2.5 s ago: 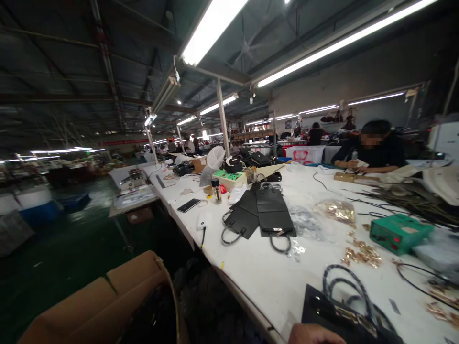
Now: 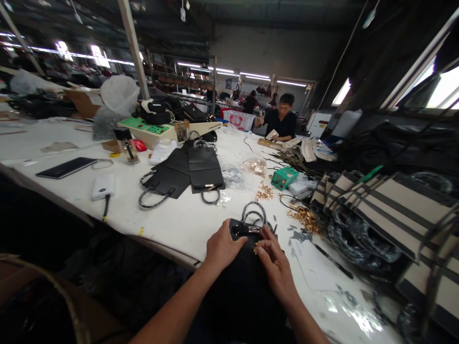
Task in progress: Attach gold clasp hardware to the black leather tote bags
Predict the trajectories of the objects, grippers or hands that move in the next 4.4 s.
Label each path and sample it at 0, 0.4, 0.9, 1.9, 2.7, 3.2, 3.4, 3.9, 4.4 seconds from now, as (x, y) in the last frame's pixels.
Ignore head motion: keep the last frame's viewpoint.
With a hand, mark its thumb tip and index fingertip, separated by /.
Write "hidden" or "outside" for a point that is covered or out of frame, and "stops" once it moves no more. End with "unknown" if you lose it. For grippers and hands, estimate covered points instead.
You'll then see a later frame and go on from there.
black leather tote bag: (242, 279) (252, 265) (252, 265) (244, 260) (247, 260) (248, 260) (249, 261) (250, 262) (252, 264)
small gold clasp: (256, 248) (267, 235) (262, 233) (261, 234) (257, 234) (257, 233) (257, 233) (255, 235) hidden
left hand: (244, 237)/(233, 222) (237, 219)/(238, 227) (235, 222)/(255, 232) (231, 222)/(252, 233) (234, 223)/(255, 232) (235, 224)/(253, 234) stops
right hand: (261, 249)/(259, 251) (272, 236)/(268, 236) (267, 234)/(263, 233) (265, 233)/(261, 233) (259, 237)/(256, 235) (262, 239)/(256, 238) (262, 239)/(257, 238) (259, 240)/(257, 242) (256, 240)/(254, 238)

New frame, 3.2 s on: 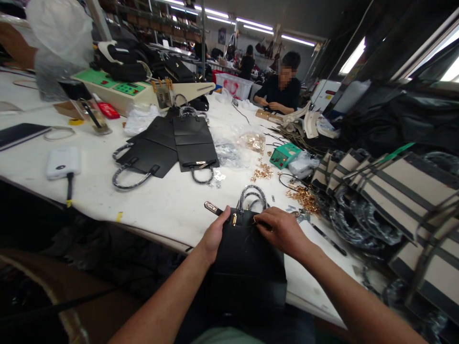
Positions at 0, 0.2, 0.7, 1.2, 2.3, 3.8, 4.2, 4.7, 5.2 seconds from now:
black leather tote bag: (249, 260) (249, 260) (251, 261) (251, 263) (242, 233) (252, 252) (253, 252) (250, 253) (250, 260)
left hand: (231, 209)/(251, 219) (232, 210)/(250, 219) (233, 210)/(252, 218) (235, 211)/(251, 217) (236, 210)/(244, 212) (236, 215)/(243, 218) (236, 216)/(244, 218) (236, 215)/(242, 212) (234, 214)/(240, 217)

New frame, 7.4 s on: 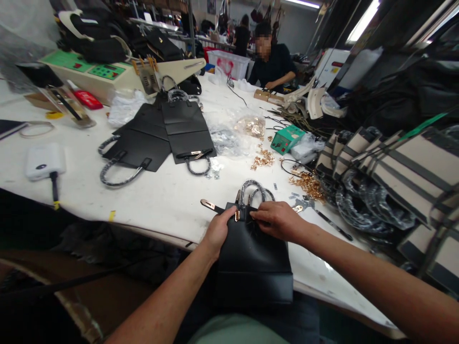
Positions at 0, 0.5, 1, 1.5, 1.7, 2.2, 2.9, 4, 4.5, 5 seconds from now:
black leather tote bag: (255, 256) (253, 257) (253, 257) (254, 256) (252, 257) (254, 261) (263, 256) (275, 226) (275, 226) (266, 253)
beige tote bag with dark stripes: hidden hidden hidden hidden hidden hidden hidden (411, 287) (434, 223) (452, 171)
left hand: (236, 208)/(243, 211) (236, 209)/(243, 212) (236, 208)/(242, 211) (235, 209)/(241, 212) (235, 209)/(241, 212) (236, 211)/(243, 212) (252, 223)/(261, 216) unknown
right hand: (261, 221)/(251, 219) (262, 220)/(254, 222) (260, 221)/(251, 219) (261, 221)/(254, 221) (259, 222)/(254, 221) (256, 222)/(255, 221) (320, 309)/(334, 287) outside unknown

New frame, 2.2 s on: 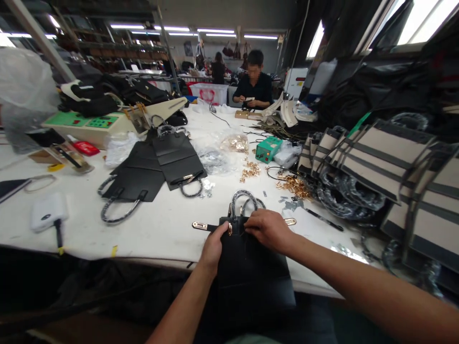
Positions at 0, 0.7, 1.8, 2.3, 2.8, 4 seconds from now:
black leather tote bag: (254, 269) (255, 260) (261, 230) (261, 230) (257, 256) (245, 232)
beige tote bag with dark stripes: hidden hidden (382, 260) (386, 201) (390, 155) (390, 155)
left hand: (229, 223)/(236, 223) (236, 229)/(246, 223) unknown
right hand: (248, 231)/(247, 230) (302, 293)/(305, 270) outside/(455, 297) unknown

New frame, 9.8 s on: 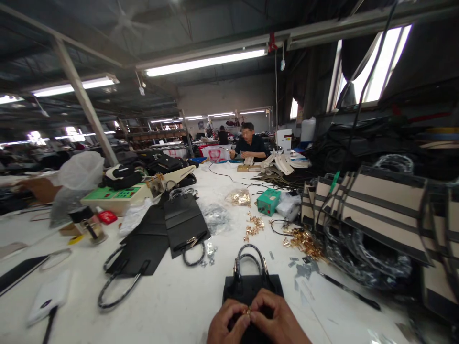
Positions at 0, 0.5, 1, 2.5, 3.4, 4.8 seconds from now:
black leather tote bag: (252, 301) (252, 301) (252, 301) outside outside outside
small gold clasp: (248, 311) (249, 310) (248, 310) (266, 289) (262, 286) (253, 286)
right hand: (252, 312)/(255, 318) (256, 311)/(255, 313) (255, 309)/(250, 314) (273, 286)/(267, 281) (265, 291)/(262, 284) (260, 291)/(252, 290)

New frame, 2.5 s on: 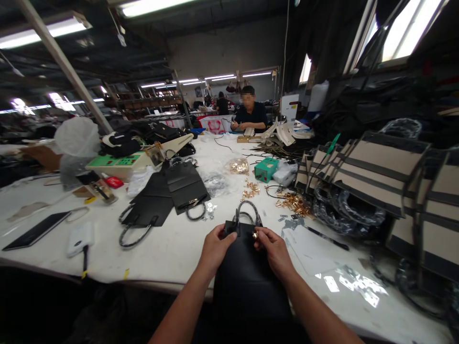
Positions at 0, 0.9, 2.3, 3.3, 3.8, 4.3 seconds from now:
black leather tote bag: (247, 275) (239, 270) (235, 273) (230, 257) (224, 248) (228, 251)
small gold clasp: (255, 235) (251, 233) (245, 234) hidden hidden hidden
left hand: (238, 233)/(234, 226) (233, 237)/(240, 237) (232, 239)/(238, 237) (231, 244)/(237, 242) (232, 247)/(237, 242) (232, 243)/(238, 239)
right hand: (260, 233)/(256, 230) (254, 237)/(251, 232) (250, 237)/(243, 237) (246, 244)/(247, 247) unknown

